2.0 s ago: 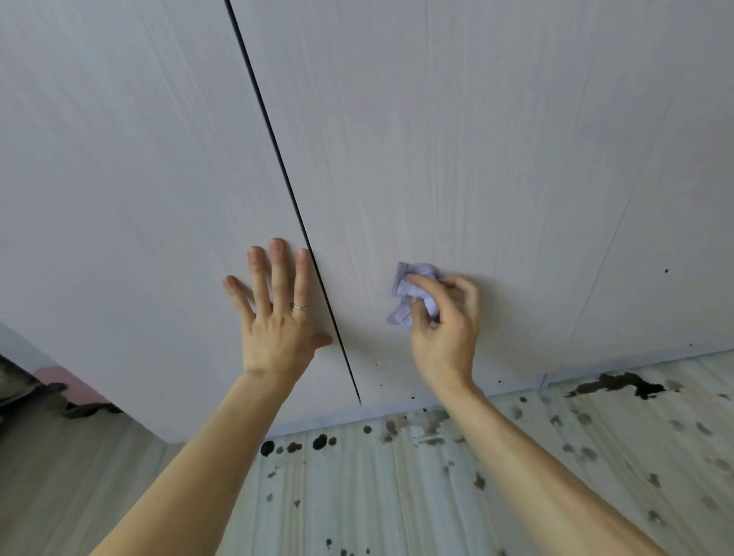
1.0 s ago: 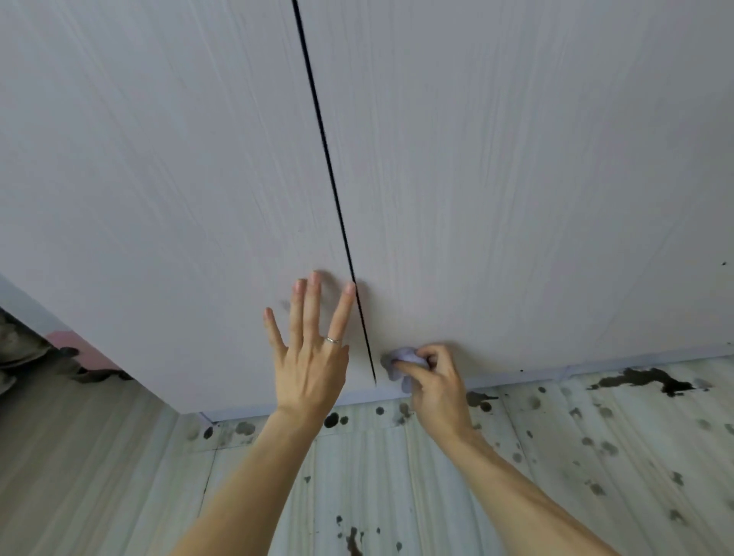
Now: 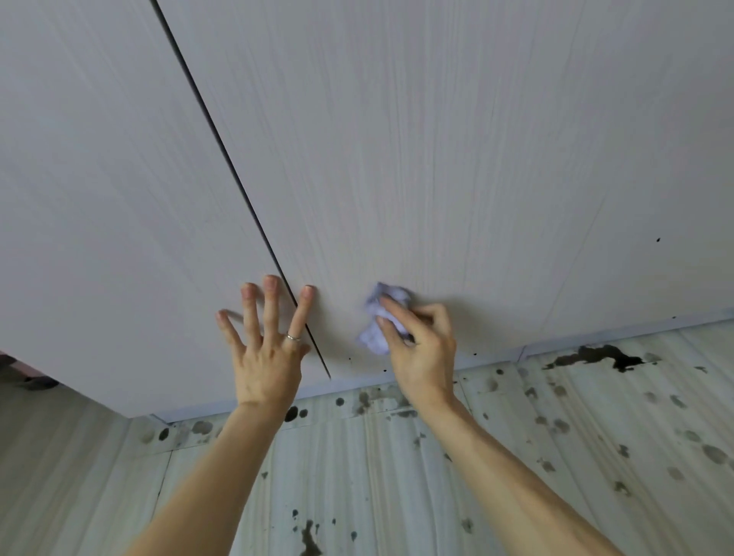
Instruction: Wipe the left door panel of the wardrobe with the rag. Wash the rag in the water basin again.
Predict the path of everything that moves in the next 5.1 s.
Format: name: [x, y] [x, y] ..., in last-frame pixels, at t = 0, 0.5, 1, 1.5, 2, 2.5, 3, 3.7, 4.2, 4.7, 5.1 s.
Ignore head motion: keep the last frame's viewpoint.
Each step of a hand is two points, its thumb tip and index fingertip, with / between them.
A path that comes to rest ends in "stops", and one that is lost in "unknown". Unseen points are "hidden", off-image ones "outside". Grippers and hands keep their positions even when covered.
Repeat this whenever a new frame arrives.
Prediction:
light purple rag: [385, 316] [353, 378] [497, 352] [395, 372] [480, 334] hidden hidden hidden hidden hidden hidden
left hand: [301, 348]/[299, 285] [298, 342]/[299, 293] [298, 345]/[300, 296] [296, 350]/[299, 296] [311, 368]/[308, 302] unknown
right hand: [385, 321]/[381, 299] [359, 390]/[349, 382] [497, 364]/[501, 346] [407, 381]/[402, 364] [484, 347]/[487, 320] unknown

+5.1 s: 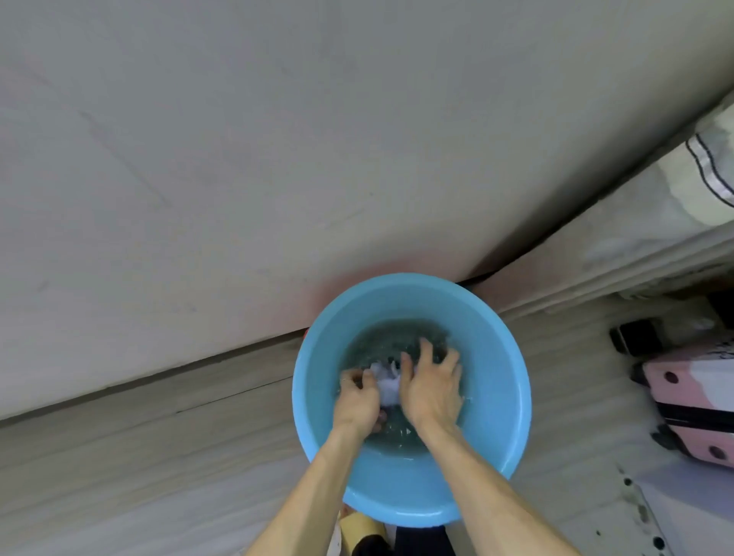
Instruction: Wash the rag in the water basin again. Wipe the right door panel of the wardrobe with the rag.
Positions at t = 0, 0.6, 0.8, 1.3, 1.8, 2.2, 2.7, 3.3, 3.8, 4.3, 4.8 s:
light purple rag: [387, 384] [396, 386] [379, 395] [415, 381] [420, 403] [429, 397] [427, 397] [425, 397] [431, 406] [426, 410] [421, 414]
left hand: [367, 368]/[371, 375] [364, 363]/[371, 375] [365, 369]/[372, 376] [385, 382]/[385, 379] [345, 422]/[344, 402] [338, 418]/[340, 372] [339, 411]/[332, 360] [341, 411]/[332, 360] [340, 413]/[331, 359] [335, 414]/[315, 354] [342, 413]/[327, 354]
right hand: [405, 353]/[419, 344] [418, 346]/[439, 339] [387, 365]/[380, 386] [420, 356]/[450, 345] [402, 392]/[414, 425] [417, 386]/[411, 403] [423, 377]/[419, 417] [407, 396]/[415, 386] [416, 389]/[415, 379] [424, 377]/[434, 394] [412, 373]/[412, 399]

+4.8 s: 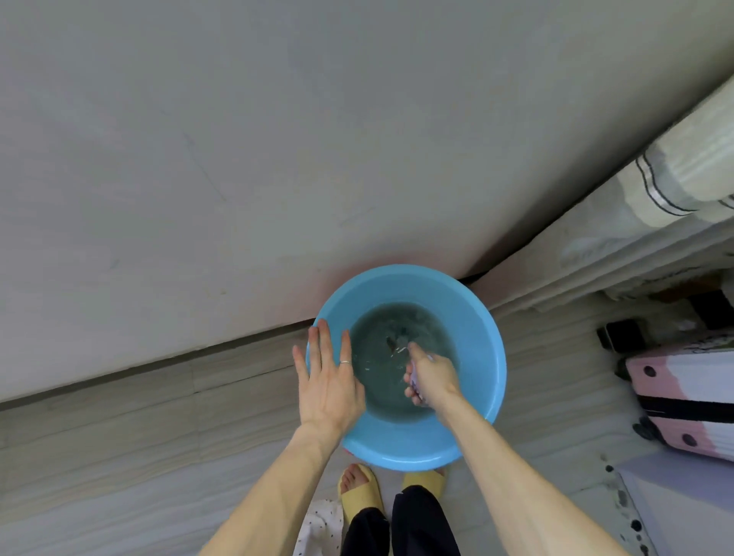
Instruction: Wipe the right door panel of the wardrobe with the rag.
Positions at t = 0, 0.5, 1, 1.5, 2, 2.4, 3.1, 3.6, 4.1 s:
light purple rag: [417, 382] outside hidden hidden hidden hidden hidden hidden hidden
left hand: [351, 379]/[339, 330] outside unknown
right hand: [411, 348]/[410, 369] outside unknown

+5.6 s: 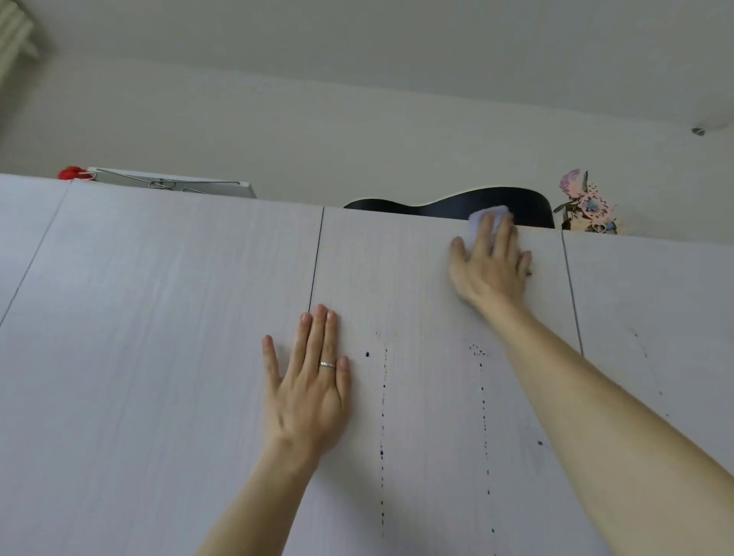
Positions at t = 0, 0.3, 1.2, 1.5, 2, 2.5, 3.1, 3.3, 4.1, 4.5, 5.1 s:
light purple rag: [489, 227] [492, 247] [477, 264] [456, 289] [389, 353] [468, 388] [515, 423] [535, 446] [459, 350] [405, 344] [337, 304]
left hand: [337, 357]/[324, 315] [338, 359]/[323, 317] [338, 359]/[323, 317] [337, 360]/[323, 317] [336, 356]/[324, 314] [335, 365]/[321, 322] [341, 446]/[332, 396] [337, 444]/[330, 392] [335, 465]/[323, 410] [326, 492]/[315, 433] [324, 491]/[309, 433]
right hand: [460, 239]/[490, 216] [485, 261]/[497, 233] [470, 278]/[483, 244] [443, 314]/[464, 270] [393, 386]/[389, 336] [468, 432]/[472, 375] [511, 462]/[517, 408] [497, 475]/[541, 437] [459, 379]/[465, 337] [413, 369]/[403, 331] [337, 328]/[334, 290]

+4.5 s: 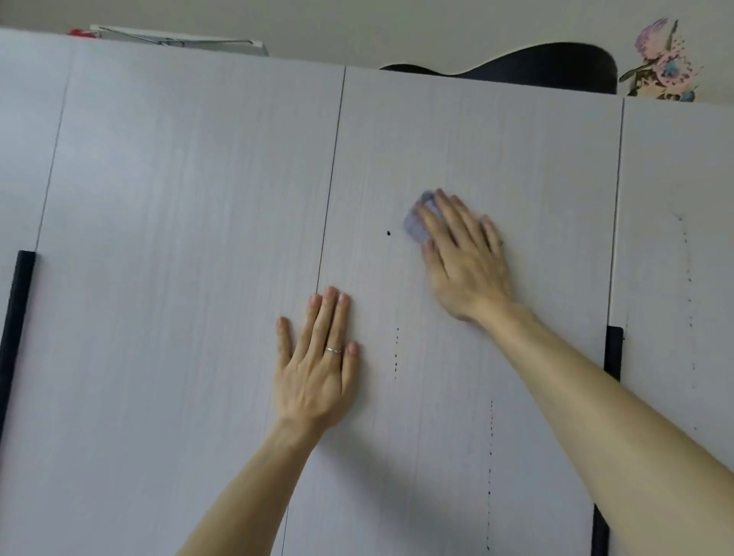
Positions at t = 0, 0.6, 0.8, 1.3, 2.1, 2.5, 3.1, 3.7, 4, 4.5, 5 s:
light purple rag: [424, 218] [356, 175] [321, 263] [304, 338] [447, 268] [428, 393] [486, 421] [528, 371] [572, 413] [577, 348] [563, 349]
left hand: [345, 342]/[335, 296] [343, 341]/[329, 295] [315, 361]/[306, 313] [289, 380]/[287, 355] [338, 410]/[338, 358] [340, 408]/[336, 359] [339, 409]/[334, 360] [340, 408]/[335, 359] [339, 408]/[334, 360] [341, 408]/[337, 360] [346, 414]/[339, 364]
right hand: [430, 241]/[423, 205] [356, 200]/[353, 161] [330, 288]/[306, 257] [314, 366]/[292, 332] [442, 299]/[447, 259] [432, 426]/[416, 382] [475, 458]/[483, 404] [492, 404]/[534, 360] [525, 423]/[592, 411] [535, 360]/[595, 342] [519, 359]/[577, 341]

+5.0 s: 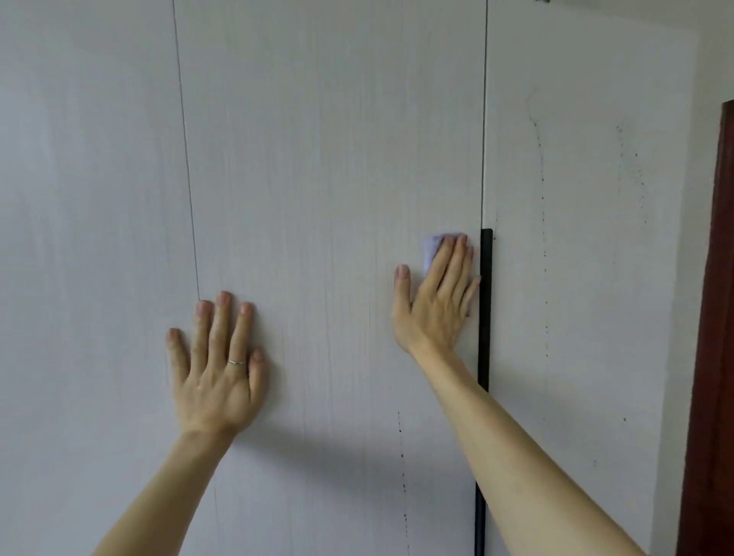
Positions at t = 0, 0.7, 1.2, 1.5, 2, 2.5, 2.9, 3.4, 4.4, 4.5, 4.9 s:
light purple rag: [443, 253] [281, 242] [209, 238] [187, 426] [136, 433] [364, 322] [346, 386] [307, 485] [278, 261] [217, 370] [230, 352]
left hand: [251, 349]/[234, 302] [187, 423]/[148, 374] [184, 426]/[148, 374] [121, 498]/[86, 438] [101, 533]/[77, 451] [225, 453]/[218, 389] [274, 423]/[262, 372] [261, 434]/[254, 380] [211, 482]/[200, 424] [180, 516]/[165, 455] outside/[153, 476]
right hand: [407, 268]/[454, 245] [263, 282]/[282, 231] [201, 280]/[207, 227] [205, 449]/[164, 420] [145, 472]/[110, 432] [341, 351]/[370, 308] [340, 415]/[339, 369] [309, 523]/[289, 479] [256, 300]/[275, 250] [211, 415]/[207, 361] [230, 387]/[221, 339]

